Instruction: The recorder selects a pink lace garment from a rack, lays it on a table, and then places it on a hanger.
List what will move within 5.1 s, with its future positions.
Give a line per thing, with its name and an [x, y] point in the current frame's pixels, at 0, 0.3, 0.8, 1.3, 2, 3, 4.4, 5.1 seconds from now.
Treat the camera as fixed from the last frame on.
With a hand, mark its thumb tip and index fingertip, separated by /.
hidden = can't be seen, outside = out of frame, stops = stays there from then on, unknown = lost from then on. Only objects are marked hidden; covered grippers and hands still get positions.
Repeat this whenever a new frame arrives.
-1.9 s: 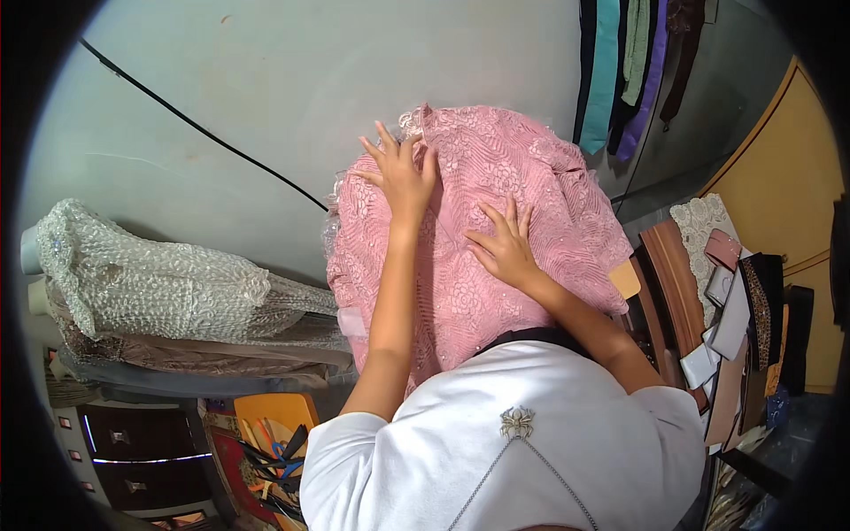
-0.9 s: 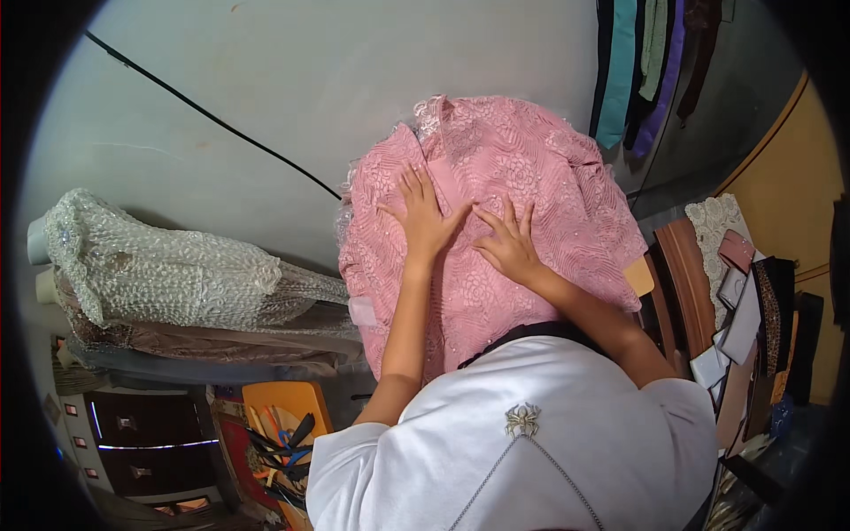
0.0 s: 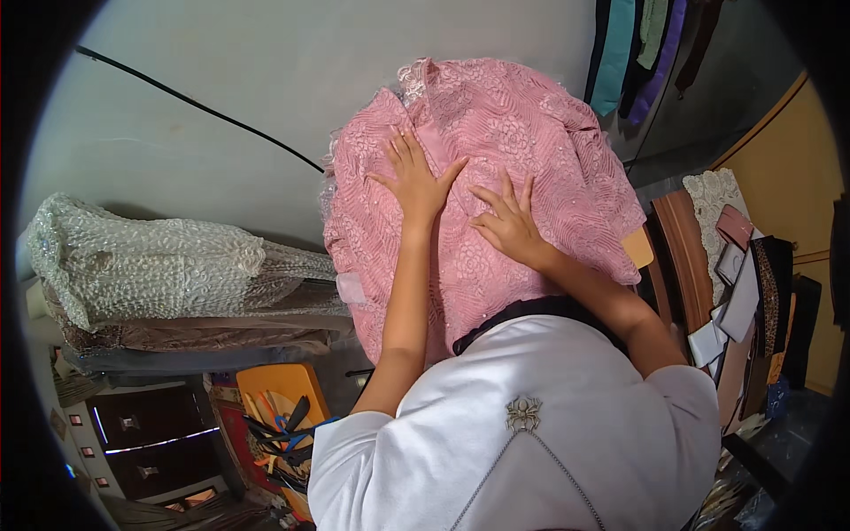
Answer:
pink lace garment: [478, 192] [482, 191] [479, 192] [481, 191] [485, 193] [479, 198] [465, 267] [310, 315]
left hand: [465, 161]/[405, 130] [470, 200]/[415, 158] [470, 195]/[415, 155] [470, 194]/[415, 156] [482, 227]/[432, 179] [478, 208]/[431, 170] [508, 276]/[472, 244] [457, 426]/[432, 424]
right hand: [477, 228]/[480, 222] [479, 228]/[481, 223] [478, 229]/[481, 225] [483, 241]/[487, 237] [489, 251]/[490, 243] [502, 277]/[509, 272] [519, 302]/[521, 300] [486, 408]/[460, 397]

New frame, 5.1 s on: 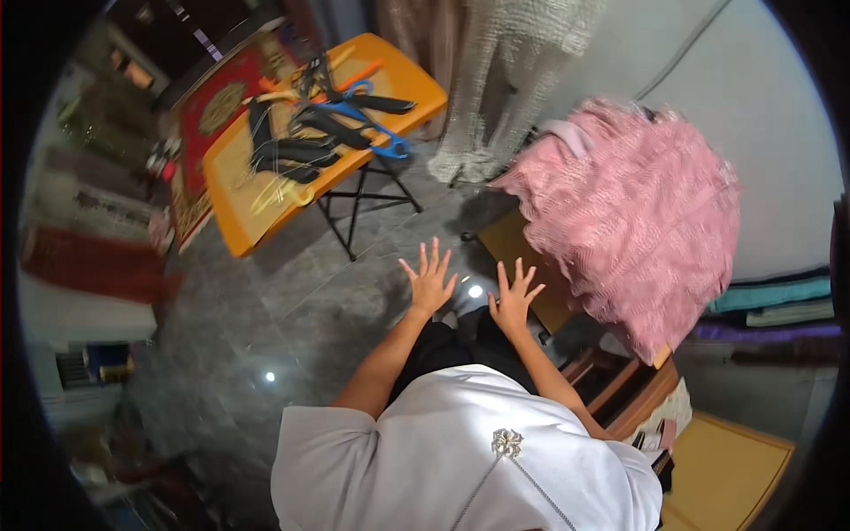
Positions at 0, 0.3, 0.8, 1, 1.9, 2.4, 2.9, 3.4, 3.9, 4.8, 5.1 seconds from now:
black plastic hanger: hidden hidden [339, 103] [339, 103] [334, 102] [334, 103] [330, 101] [345, 73] [344, 119] [451, 235] [548, 224]
left hand: [456, 276]/[451, 250] [386, 276]/[375, 262] [353, 207]/[328, 191] [343, 180]/[321, 166] [342, 154]/[324, 141] [352, 147]/[341, 135] [355, 149]/[345, 139] [336, 140]/[319, 125] [321, 149]/[320, 144] [398, 221]/[388, 211] [497, 201]/[506, 185]
right hand: [492, 295]/[503, 265] [422, 283]/[413, 255] [376, 185]/[372, 151] [367, 170]/[359, 139] [363, 130]/[364, 112] [363, 126]/[364, 114] [365, 111]/[365, 104] [385, 88]/[380, 79] [387, 111]/[387, 100] [511, 238]/[512, 198] [608, 251]/[614, 242]

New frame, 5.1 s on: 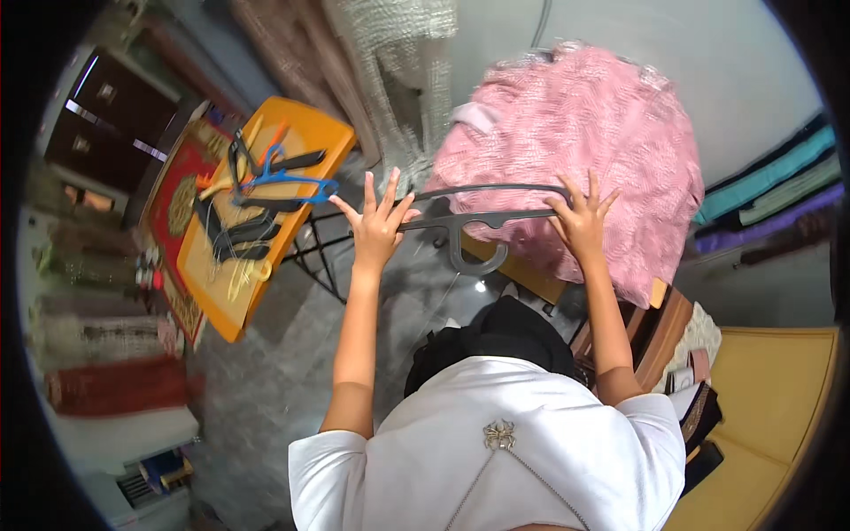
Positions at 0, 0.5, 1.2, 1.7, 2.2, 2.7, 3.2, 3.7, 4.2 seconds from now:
black plastic hanger: [478, 214] [586, 171] [597, 158] [665, 171] [657, 169] [626, 130] [627, 122] stops
left hand: [413, 216]/[413, 198] [530, 158]/[545, 138] [556, 133]/[572, 89] [611, 114]/[608, 82] [606, 97]/[608, 84] [618, 116]/[623, 104] [619, 150]/[631, 110] stops
right hand: [548, 216]/[549, 205] [639, 200]/[646, 195] [624, 208]/[645, 175] [663, 239]/[698, 223] [666, 245]/[699, 222] [633, 178]/[660, 148] [626, 155]/[648, 121] [642, 123]/[633, 106] [688, 179]/[688, 175]

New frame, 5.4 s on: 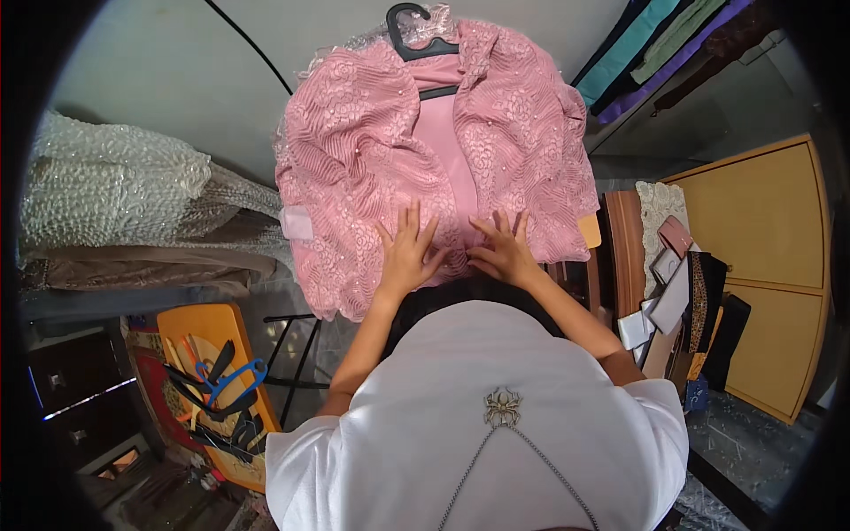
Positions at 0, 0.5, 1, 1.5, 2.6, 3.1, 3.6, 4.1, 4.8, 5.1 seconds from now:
pink lace garment: [441, 166] [441, 169] [439, 177] stops
left hand: [444, 249]/[435, 210] [451, 250]/[440, 211] [471, 290]/[456, 240] [475, 286]/[455, 239] [473, 272]/[451, 232] [473, 271]/[452, 231] [474, 274]/[447, 231] [475, 257]/[445, 213] [474, 254]/[447, 212] [478, 262]/[449, 219]
right hand: [474, 264]/[472, 253] [476, 280]/[477, 267] [474, 279]/[474, 268] [477, 275]/[475, 267] [483, 271]/[478, 267] [484, 267]/[479, 263] [481, 256]/[480, 250] [480, 260]/[480, 254] [479, 243]/[477, 238] [478, 236]/[481, 230]

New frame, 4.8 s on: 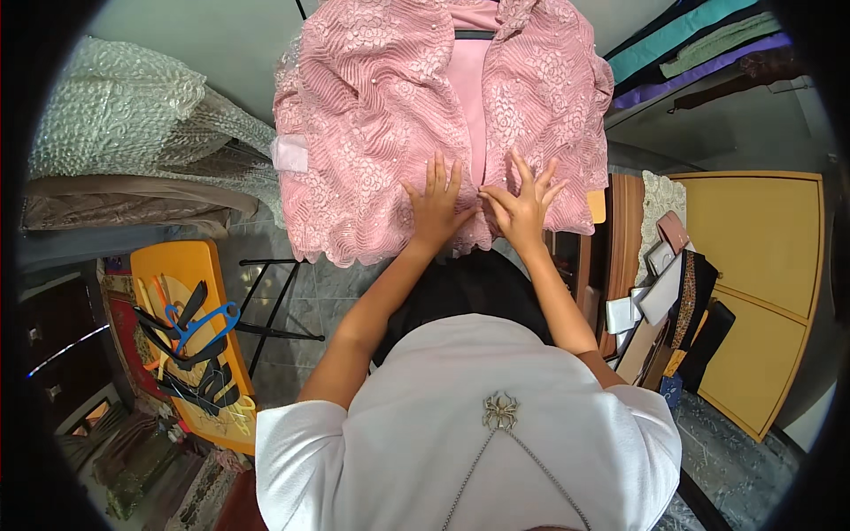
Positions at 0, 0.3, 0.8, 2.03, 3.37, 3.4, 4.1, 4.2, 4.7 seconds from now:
left hand: [476, 209]/[455, 161] [479, 217]/[456, 167] [480, 197]/[454, 148] [478, 206]/[457, 152] [484, 180]/[454, 127] [484, 177]/[452, 124] [483, 172]/[452, 121] [482, 173]/[452, 121] [483, 140]/[454, 90]
right hand: [486, 196]/[485, 191] [486, 189]/[489, 184] [485, 194]/[487, 189] [483, 185]/[485, 179] [489, 161]/[489, 156] [490, 162]/[490, 158] [491, 133]/[489, 128] stops

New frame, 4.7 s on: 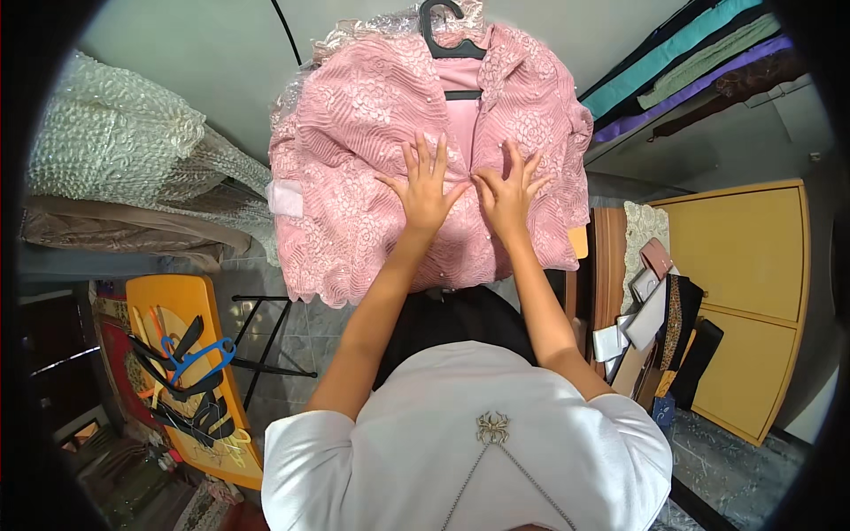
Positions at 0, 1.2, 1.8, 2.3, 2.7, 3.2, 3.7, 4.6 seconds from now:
pink lace garment: [436, 167] [440, 152] [443, 150] [445, 144] [447, 144] [445, 143] [449, 144] [443, 148]
left hand: [470, 185]/[443, 138] [447, 98]/[435, 71] [415, 92]/[398, 60] [445, 169]/[422, 107] [442, 170]/[421, 107] [443, 169]/[422, 105] [449, 161]/[420, 102] [458, 151]/[416, 98]
right hand: [476, 180]/[476, 175] [511, 109]/[514, 92] [445, 66]/[453, 49] [454, 158]/[450, 143] [453, 150]/[450, 138] [451, 146]/[452, 139] [454, 146]/[456, 139] [460, 142]/[458, 136]

